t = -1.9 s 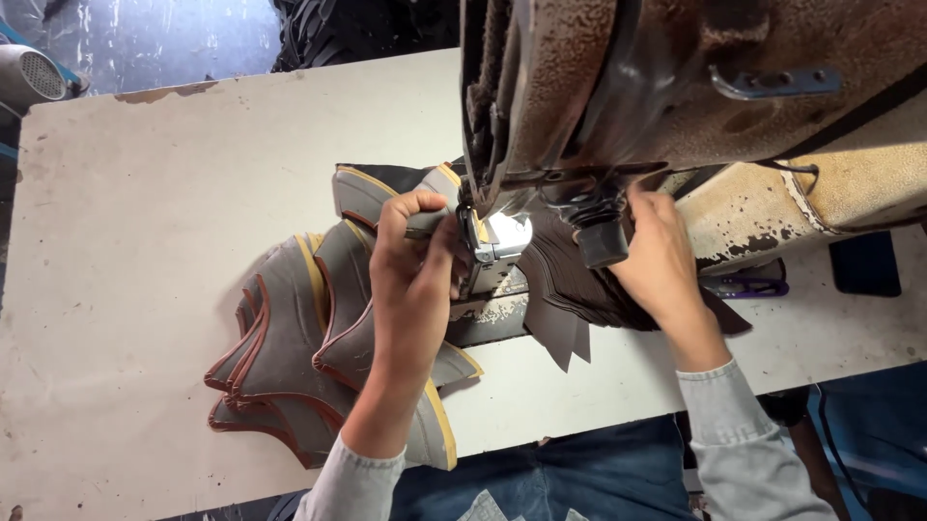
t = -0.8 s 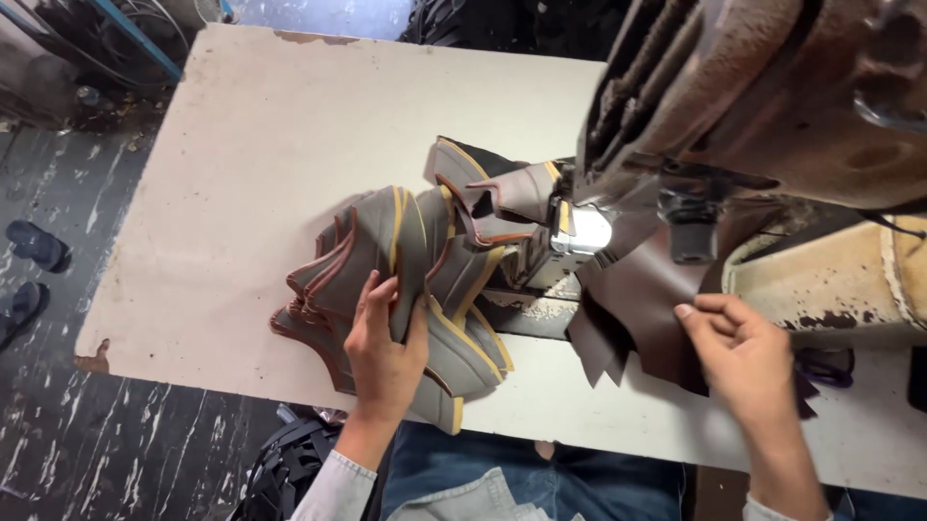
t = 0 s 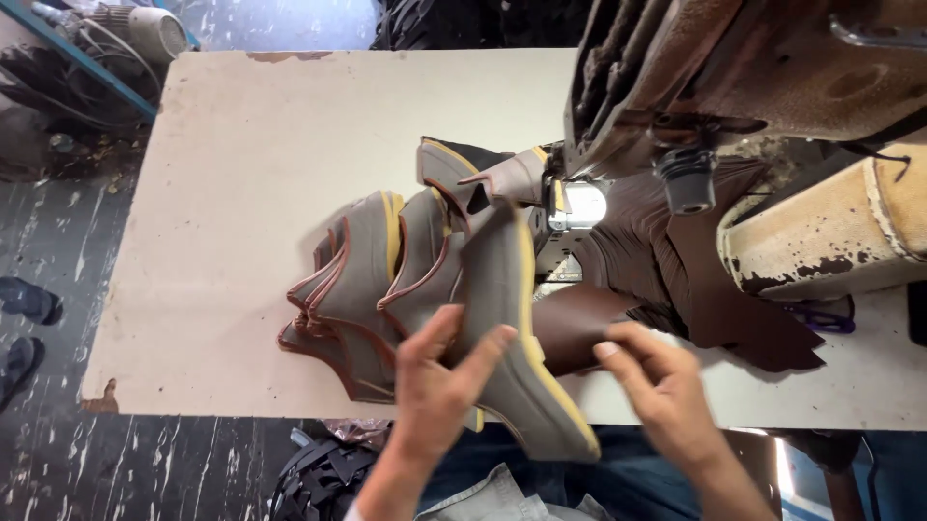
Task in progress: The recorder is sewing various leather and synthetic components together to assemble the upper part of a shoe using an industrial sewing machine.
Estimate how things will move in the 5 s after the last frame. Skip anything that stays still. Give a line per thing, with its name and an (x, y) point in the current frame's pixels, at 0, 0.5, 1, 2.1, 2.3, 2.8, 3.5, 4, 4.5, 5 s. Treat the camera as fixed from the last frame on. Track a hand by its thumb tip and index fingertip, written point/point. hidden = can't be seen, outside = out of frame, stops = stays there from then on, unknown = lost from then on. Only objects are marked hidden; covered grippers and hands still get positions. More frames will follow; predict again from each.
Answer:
gray shoe panel with yellow edge: (507, 340) (520, 323) (525, 291) (538, 185) (529, 156) (527, 110) (529, 127) stops
gray shoe panel with yellow edge: hidden hidden hidden hidden hidden (446, 226) (464, 278) (411, 255) (470, 277) (521, 322)
dark brown leather piece: hidden hidden hidden hidden hidden (745, 245) (717, 265) (726, 304) (613, 298) (496, 199)
left hand: (504, 339)/(492, 320) (525, 260)/(544, 232) (540, 223)/(549, 181) (543, 164)/(521, 103) (544, 197)/(530, 139) (546, 170)/(540, 145) (460, 284)/(429, 263) (384, 249)/(381, 228) (439, 282)/(447, 278) (494, 246)/(525, 229)
right hand: (604, 357)/(590, 345) (561, 352)/(546, 350) (537, 338)/(530, 348) (582, 245)/(574, 241) (568, 246)/(557, 241) (612, 231)/(600, 222) (712, 300)/(743, 262) (722, 299)/(752, 300) (618, 317)/(609, 310) (556, 338)/(547, 348)

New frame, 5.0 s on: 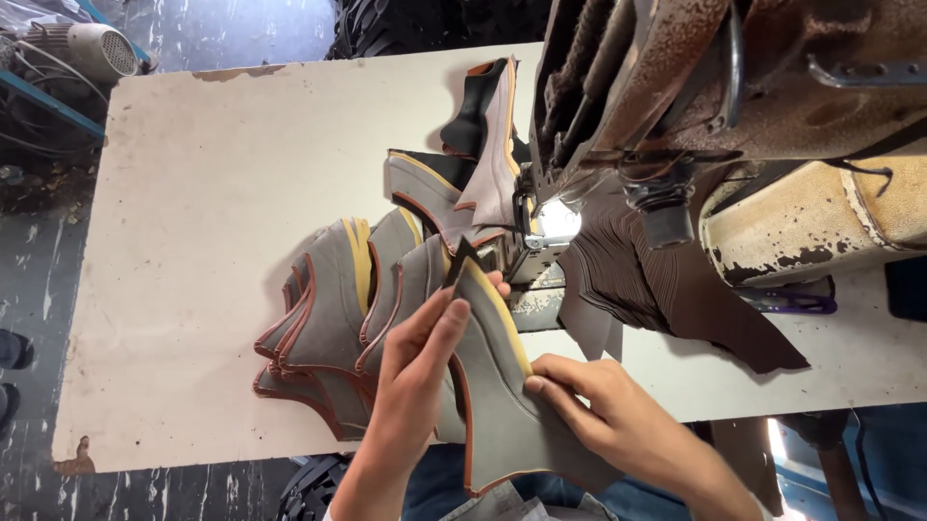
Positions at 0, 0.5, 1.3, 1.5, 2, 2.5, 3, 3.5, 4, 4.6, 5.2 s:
gray shoe panel with yellow edge: (500, 391) (498, 372) (507, 274) (498, 255) (490, 188) (480, 150) (441, 146) (440, 220) stops
gray shoe panel with yellow edge: hidden hidden hidden hidden hidden hidden (326, 309) (326, 309) (364, 347) (523, 358) (631, 326)
dark brown leather piece: hidden hidden hidden hidden hidden (708, 298) (702, 288) (709, 271) (714, 261) (640, 288) (561, 317)
left hand: (463, 311)/(496, 281) (509, 293)/(513, 258) (520, 300)/(508, 219) (508, 282)/(496, 215) (506, 261)/(497, 220) (508, 224)/(507, 204) (499, 201)/(491, 181) (439, 264)/(407, 236) (365, 335)/(341, 310) (521, 373)/(487, 321) (563, 408)/(558, 384)
right hand: (541, 389)/(533, 399) (523, 395)/(510, 401) (547, 302)/(533, 307) (550, 288)/(542, 288) (535, 298)/(525, 291) (565, 266)/(550, 268) (690, 300)/(714, 279) (740, 289)/(751, 285) (761, 269)/(761, 263) (555, 394)/(533, 376) (592, 403)/(590, 377)

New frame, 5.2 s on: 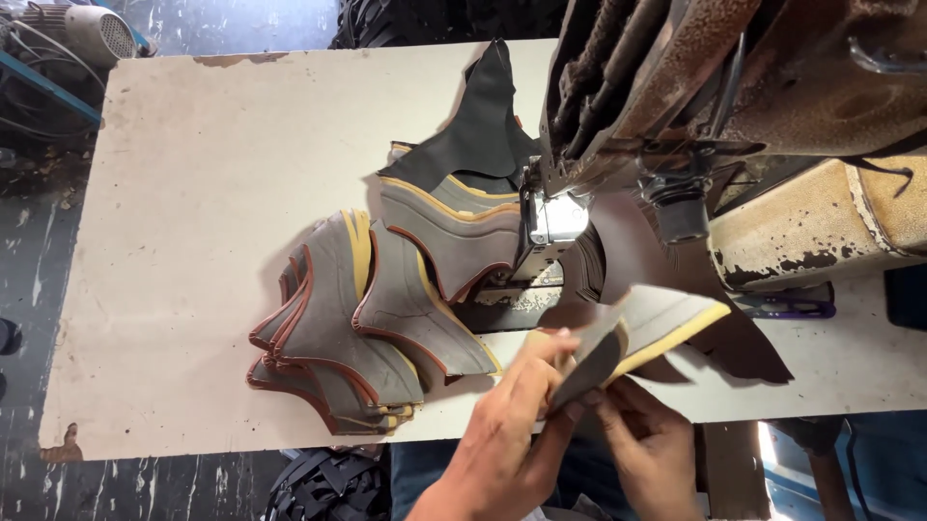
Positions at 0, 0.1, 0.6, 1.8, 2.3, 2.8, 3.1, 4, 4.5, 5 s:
gray shoe panel with yellow edge: (645, 330) (645, 327) (694, 335) (510, 342) (509, 339) (528, 271) (524, 246) (503, 190) (491, 186) (491, 186)
dark brown leather piece: (572, 318) (565, 313) (630, 313) hidden hidden hidden hidden hidden hidden hidden
gray shoe panel with yellow edge: (587, 369) (580, 372) (376, 343) (396, 278) (396, 278) (396, 278) (396, 278) (396, 278) (411, 310) (425, 296)
dark brown leather piece: (666, 275) (666, 275) (666, 275) (666, 275) (666, 275) (666, 275) (666, 275) (666, 275) (658, 274) (559, 320)
left hand: (574, 413)/(570, 388) (570, 422)/(564, 370) (373, 355)/(295, 306) (518, 279)/(537, 222) (520, 246)/(524, 219) (540, 286)/(532, 200) (519, 236)/(509, 176) (520, 209)/(515, 189) (440, 272)/(385, 238) (414, 351)/(410, 323)
right hand: (597, 406)/(595, 379) (603, 404)/(595, 387) (706, 368)/(700, 350) (548, 394)/(533, 361) (533, 375)/(525, 376) (574, 299)/(563, 302) (580, 291)/(569, 284) (550, 258)/(538, 263) (668, 269)/(679, 248) (603, 327)/(591, 318)

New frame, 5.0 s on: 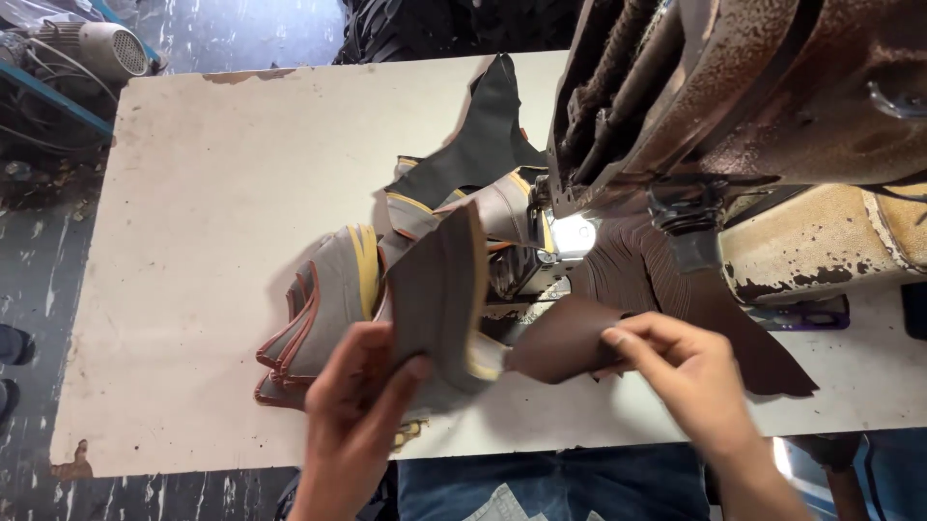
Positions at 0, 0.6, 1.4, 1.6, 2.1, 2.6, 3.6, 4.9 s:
gray shoe panel with yellow edge: (435, 318) (507, 386) (520, 359) (523, 348) (524, 268) (512, 201) (502, 208) (516, 221)
stack of dark brown leather pieces: (645, 278) (645, 278) (645, 278) (645, 278) (645, 278) (645, 278) (645, 278) (663, 315)
left hand: (423, 370)/(419, 341) (482, 337)/(502, 344) (518, 297)/(529, 255) (515, 272)/(523, 235) (528, 303)/(524, 235) (528, 270)/(504, 201) (475, 255)/(464, 233) (518, 383)/(498, 382)
right hand: (612, 344)/(600, 334) (553, 396)/(539, 385) (539, 402)/(526, 405) (546, 388)/(535, 385) (578, 317)/(565, 313) (566, 309)/(553, 299) (692, 332)/(722, 265) (590, 344)/(687, 250)

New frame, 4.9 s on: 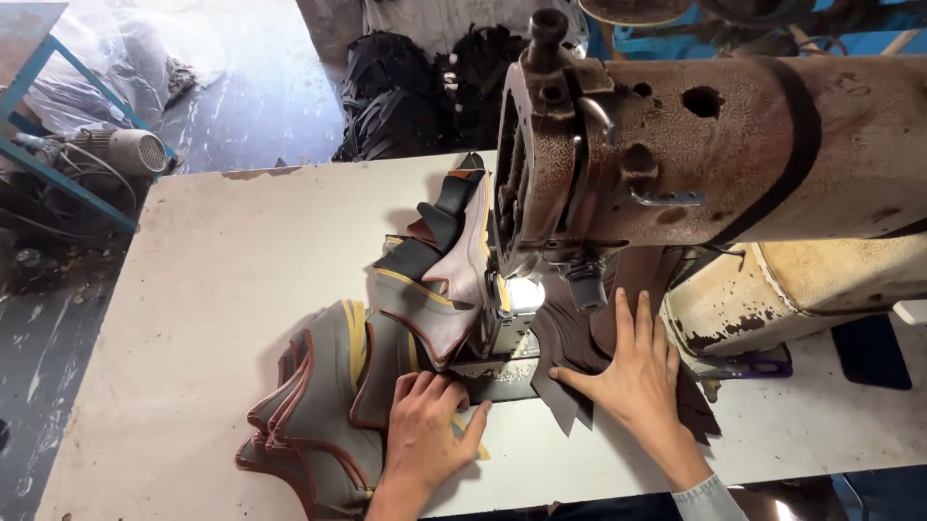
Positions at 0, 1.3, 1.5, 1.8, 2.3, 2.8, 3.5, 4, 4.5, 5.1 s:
gray shoe panel with yellow edge: (385, 376) (396, 408) (403, 410) (385, 399) (450, 373) (487, 370) (483, 339) (490, 275) (483, 229) (477, 176)
dark brown leather piece: (645, 326) (640, 340) (641, 342) (617, 354) hidden hidden hidden hidden hidden hidden
stack of dark brown leather pieces: (601, 340) (585, 321) stops
left hand: (483, 403)/(466, 403) (426, 387)/(404, 376) (403, 392)/(370, 384) (366, 396)/(362, 375) (447, 390)/(438, 376) (478, 339)/(493, 297) (479, 293)/(490, 265) (502, 329)/(492, 274) (495, 289)/(478, 237) (500, 260)/(498, 240)
right hand: (551, 375)/(624, 290) (662, 356)/(672, 352) (665, 358)/(670, 350) (646, 381)/(643, 363) (490, 418)/(474, 408) (520, 436)/(504, 415) (512, 405)/(500, 400) (539, 334)/(528, 334) (526, 334)/(517, 331) (588, 304)/(577, 288)

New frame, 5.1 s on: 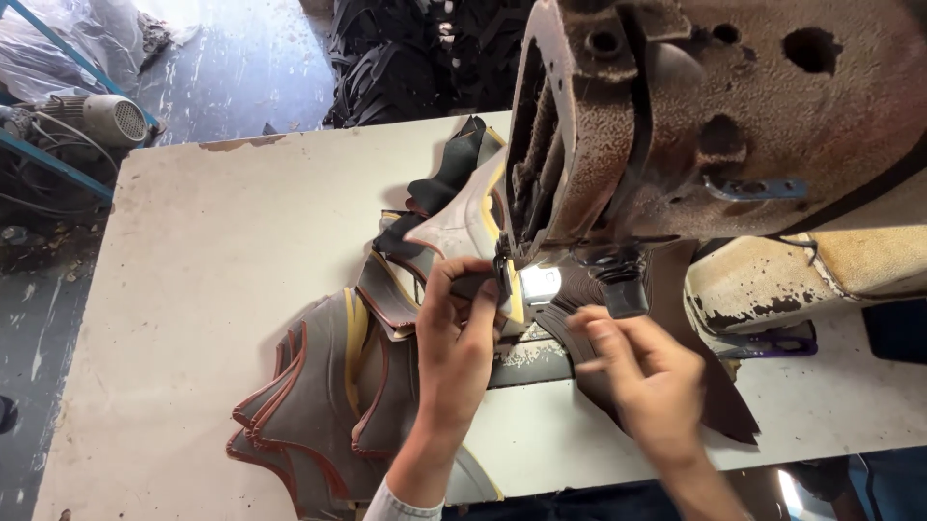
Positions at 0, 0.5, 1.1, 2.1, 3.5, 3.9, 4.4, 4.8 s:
gray shoe panel with yellow edge: (466, 232) (443, 232) (443, 232) (443, 232) (443, 232) (443, 232) (443, 232) hidden
gray shoe panel with yellow edge: (391, 405) (391, 405) (428, 435) (488, 469) (486, 346) (475, 304) (452, 250) (436, 222)
dark brown leather piece: (692, 340) (680, 334) (621, 351) hidden hidden hidden hidden hidden
left hand: (498, 292)/(495, 270) (432, 355)/(423, 325) (403, 414)/(363, 351) (459, 402)/(479, 383) (502, 377)/(484, 300) (476, 315)/(439, 250) (481, 334)/(475, 297) (477, 273)/(468, 261)
right hand: (599, 337)/(586, 317) (703, 349)/(712, 345) (651, 377)/(649, 364) (535, 469)/(523, 467) (537, 370)/(525, 375) (535, 370)/(525, 365) (502, 355)/(499, 357) (612, 319)/(607, 305)

